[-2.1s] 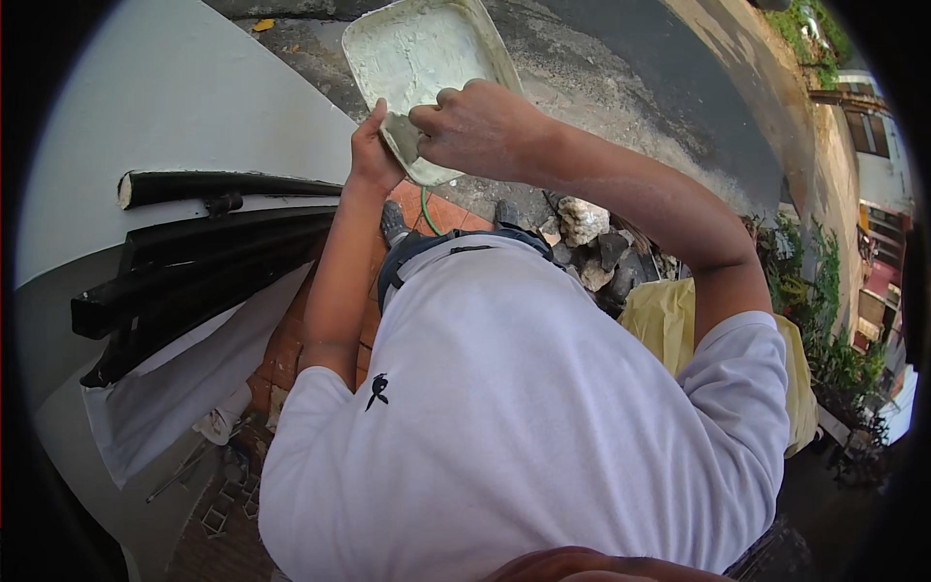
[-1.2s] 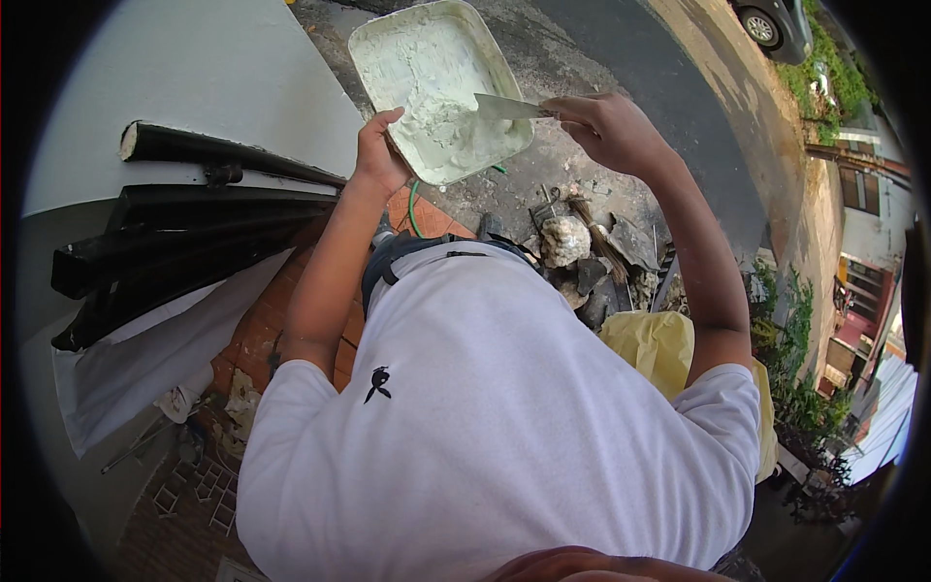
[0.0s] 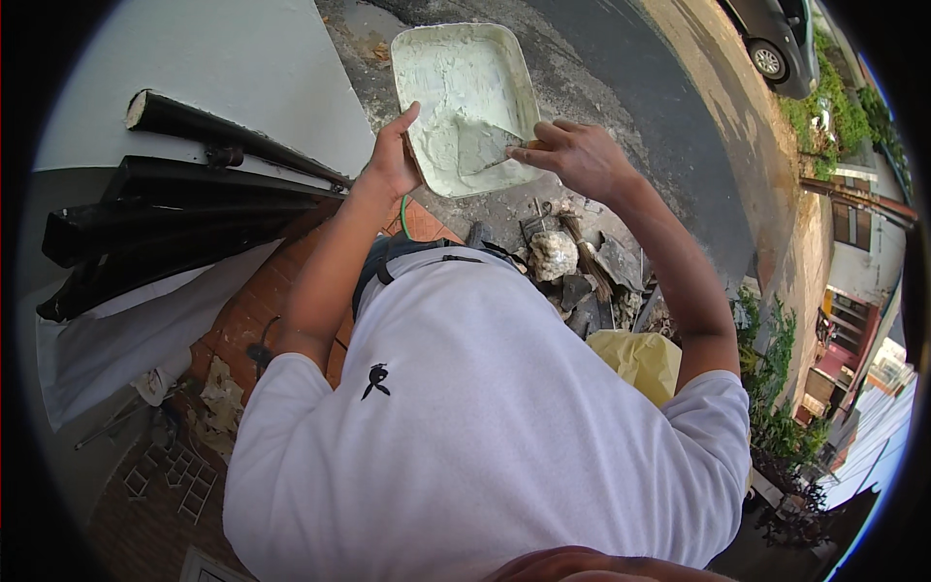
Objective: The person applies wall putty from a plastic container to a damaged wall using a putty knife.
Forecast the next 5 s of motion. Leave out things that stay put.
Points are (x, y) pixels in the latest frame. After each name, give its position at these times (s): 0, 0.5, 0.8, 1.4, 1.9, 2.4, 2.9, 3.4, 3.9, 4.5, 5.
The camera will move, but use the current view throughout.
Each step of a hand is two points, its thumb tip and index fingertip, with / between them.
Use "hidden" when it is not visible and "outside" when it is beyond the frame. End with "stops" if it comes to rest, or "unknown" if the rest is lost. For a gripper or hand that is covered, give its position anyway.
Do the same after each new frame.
plastic putty container: (467, 109) (457, 104) (442, 104) (454, 103) (458, 93) (454, 91) (454, 99) (453, 92) (451, 89) (454, 115) (459, 98)
wooden-handled putty knife: (506, 145) (499, 139) (535, 113) (486, 138) (502, 129) (514, 117) (483, 142) (486, 134) (554, 130) (516, 170) (518, 153)
left hand: (416, 101)/(450, 103) (405, 103)/(440, 101) (394, 105)/(429, 100) (411, 101)/(440, 101) (408, 98)/(442, 94) (407, 98)/(441, 93) (408, 102)/(441, 100) (405, 101)/(438, 97) (407, 95)/(440, 91) (423, 112)/(446, 111) (425, 96)/(449, 94)
right hand: (544, 153)/(512, 150) (547, 150)/(516, 143) (568, 140)/(550, 114) (523, 173)/(504, 140) (535, 169)/(513, 133) (540, 160)/(524, 125) (521, 175)/(500, 142) (522, 169)/(503, 132) (580, 157)/(568, 127) (533, 181)/(521, 173) (544, 166)/(532, 150)

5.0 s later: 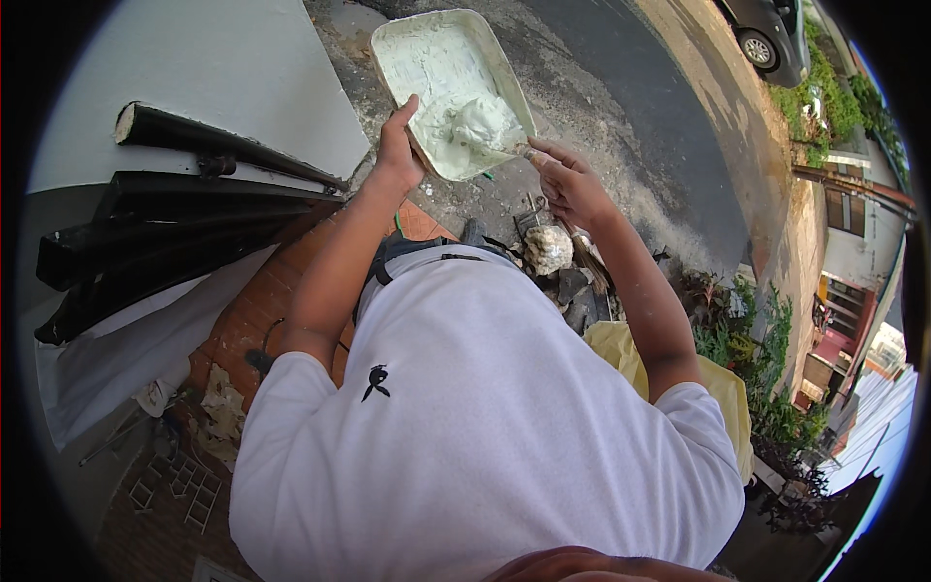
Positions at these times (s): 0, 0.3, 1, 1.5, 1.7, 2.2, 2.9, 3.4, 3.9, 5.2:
plastic putty container: (451, 95) (472, 98) (459, 91) (453, 97) (445, 96) (449, 94) (506, 113) (468, 159) (426, 167) (319, 253)
wooden-handled putty knife: (512, 148) (492, 124) (481, 119) (499, 128) (482, 153) (466, 134) (578, 151) (544, 160) (498, 179) (423, 287)
left hand: (416, 94)/(440, 91) (429, 90)/(457, 92) (412, 91)/(442, 90) (403, 101)/(435, 97) (401, 97)/(431, 94) (403, 100)/(434, 97) (469, 117)/(491, 113) (431, 184)/(453, 167) (374, 181)/(408, 171) (260, 241)/(306, 232)
right hand: (539, 161)/(526, 145) (530, 163)/(517, 129) (543, 148)/(506, 124) (553, 155)/(519, 133) (532, 169)/(499, 150) (524, 161)/(491, 138) (600, 154)/(597, 150) (564, 151)/(569, 151) (527, 177)/(537, 176) (468, 287)/(468, 282)

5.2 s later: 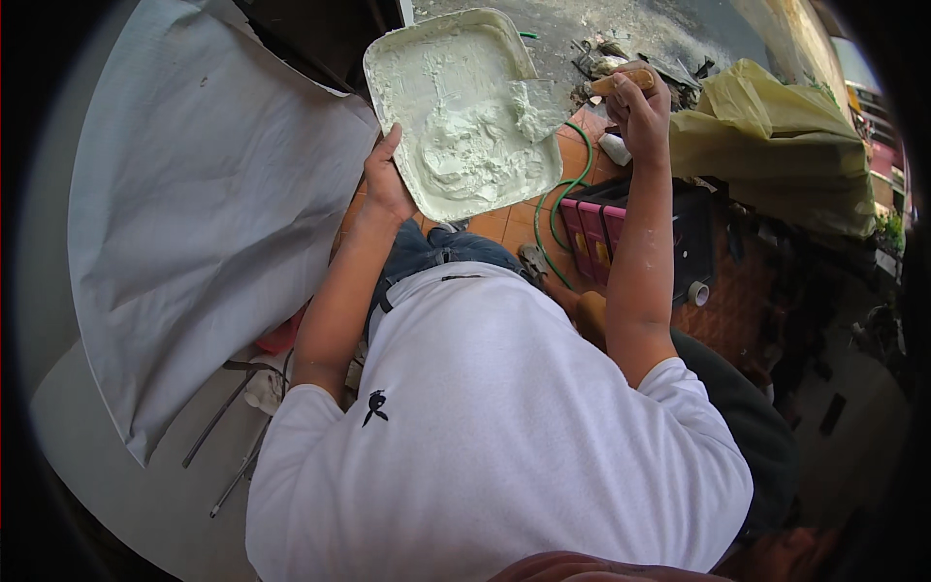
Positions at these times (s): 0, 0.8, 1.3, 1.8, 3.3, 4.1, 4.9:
plastic putty container: (461, 113) (463, 123) (455, 125) (472, 181) (528, 94) (475, 86) (451, 84)
wooden-handled putty knife: (576, 96) (580, 65) (547, 65) (601, 136) (643, 70) (626, 58) (608, 60)
left hand: (397, 123)/(433, 110) (402, 133)/(440, 124) (400, 142)/(437, 131) (432, 183)/(454, 161) (477, 103)/(502, 94) (420, 75)/(463, 82) (392, 75)/(435, 78)
right hand: (615, 77)/(612, 75) (634, 46)/(628, 43) (603, 28)/(600, 36) (644, 84)/(646, 107) (661, 25)/(672, 40) (659, 30)/(665, 49) (656, 62)/(661, 55)

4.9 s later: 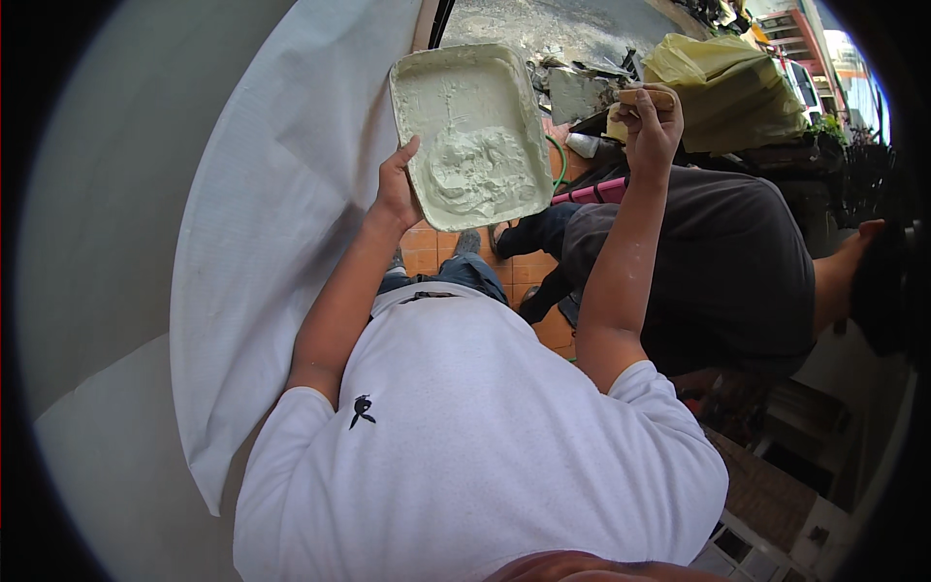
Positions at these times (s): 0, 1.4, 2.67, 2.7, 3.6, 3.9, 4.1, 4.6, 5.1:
plastic putty container: (470, 135) (555, 162) (681, 304) (680, 318) (622, 498) (577, 533) (549, 550) (537, 562) (597, 554)
wooden-handled putty knife: (602, 96) (621, 215) (709, 335) (703, 346) (618, 513) (559, 523) (532, 541) (509, 560) (570, 558)
left hand: (416, 135)/(448, 132) (526, 175)/(536, 160) (688, 280)/(675, 291) (689, 293)/(676, 303) (642, 487)/(629, 491) (600, 528)/(585, 528) (570, 550)/(557, 546) (558, 560)/(547, 557) (613, 549)/(606, 549)
right hand: (641, 93)/(642, 85) (635, 215)/(647, 207) (704, 346)/(706, 348) (699, 355)/(702, 357) (612, 509)/(615, 514) (545, 552)/(541, 559) (432, 578)/(426, 578) (349, 574)/(336, 572) (405, 564)/(397, 567)

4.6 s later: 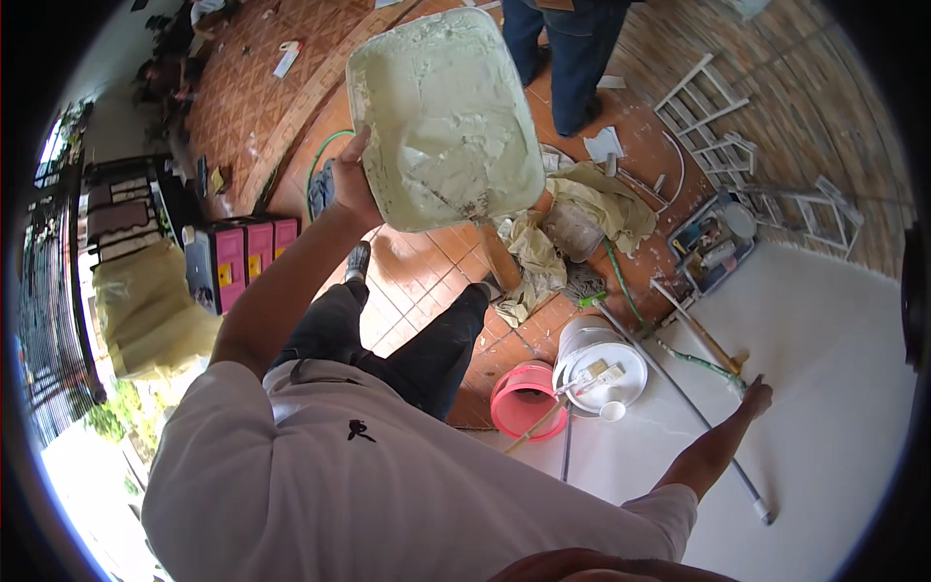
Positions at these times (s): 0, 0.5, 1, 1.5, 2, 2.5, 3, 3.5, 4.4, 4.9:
plastic putty container: (444, 119) (245, 124) (149, 235) (144, 185) (151, 102) (146, 57) (141, 43) (147, 23) outside outside
wooden-handled putty knife: (479, 220) (305, 153) (176, 215) (140, 183) (150, 94) (151, 30) (161, 11) outside hidden hidden
left hand: (358, 130)/(404, 119) (195, 168)/(223, 136) (141, 266)/(150, 243) (137, 207)/(148, 191) (142, 121)/(152, 108) (137, 71)/(146, 63) (133, 55)/(141, 48) (139, 34)/(146, 29) outside outside
right hand: (762, 364)/(760, 382) (693, 312)/(708, 320) (187, 195)/(198, 183) (140, 183)/(141, 175) (154, 89)/(150, 91) (154, 25)/(152, 26) (162, 8)/(163, 7) outside unknown

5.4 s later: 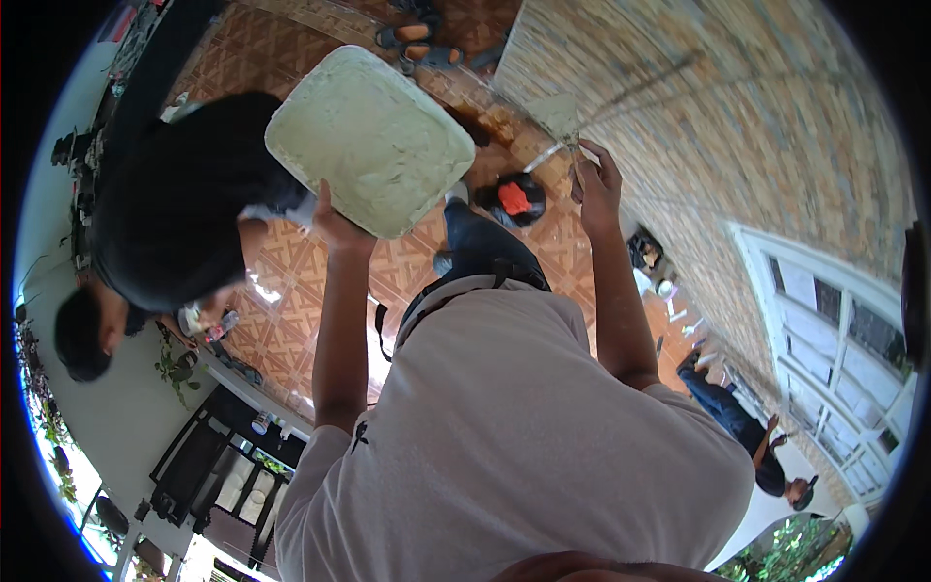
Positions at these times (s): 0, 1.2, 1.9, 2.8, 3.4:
plastic putty container: (368, 141) outside hidden hidden hidden
left hand: (324, 175)/(348, 148) outside unknown
right hand: (580, 155)/(577, 142) outside unknown

